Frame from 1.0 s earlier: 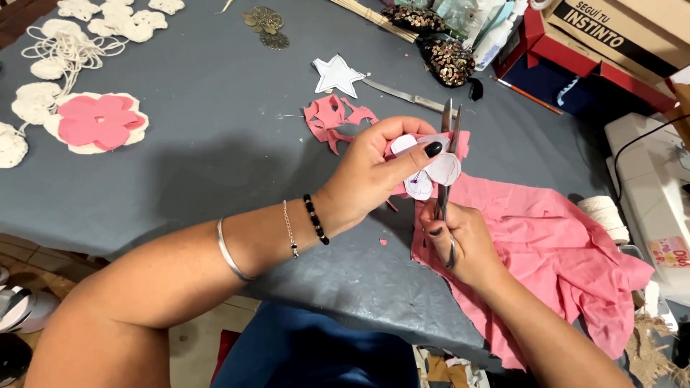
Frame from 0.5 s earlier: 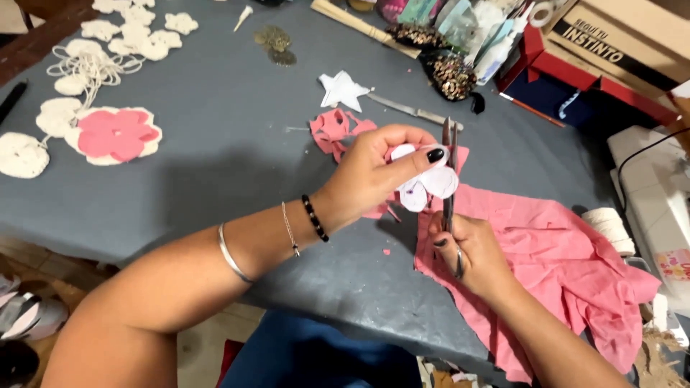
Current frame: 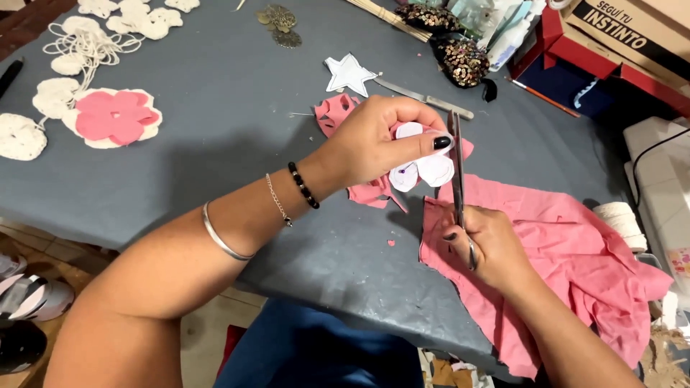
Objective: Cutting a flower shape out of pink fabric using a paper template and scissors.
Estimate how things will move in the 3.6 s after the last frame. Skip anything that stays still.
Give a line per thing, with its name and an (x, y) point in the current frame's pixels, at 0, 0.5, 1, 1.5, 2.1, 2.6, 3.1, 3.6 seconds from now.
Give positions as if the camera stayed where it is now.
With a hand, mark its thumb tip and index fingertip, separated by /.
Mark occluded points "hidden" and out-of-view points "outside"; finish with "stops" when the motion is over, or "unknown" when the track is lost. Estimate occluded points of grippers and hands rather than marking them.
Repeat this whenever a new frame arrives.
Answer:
metal scissors: (458, 189) (459, 188) (480, 173) (461, 177) (540, 161) (507, 162) (511, 160) (450, 188)
white paper flower template pinned to pink fabric: (420, 157) (409, 153) (415, 205) (421, 207) (461, 163) (445, 166) (450, 149) (444, 112)
left hand: (439, 140)/(441, 140) (430, 140)/(434, 137) (433, 204)/(439, 184) (425, 210)/(437, 180) (464, 203)/(462, 193) (445, 170)/(440, 152) (444, 159)/(448, 120) (439, 126)/(439, 77)
right hand: (440, 230)/(443, 234) (443, 225)/(449, 236) (436, 218)/(438, 202) (439, 218)/(439, 211) (487, 181)/(481, 185) (453, 194)/(456, 195) (466, 190)/(454, 206) (447, 217)/(428, 235)

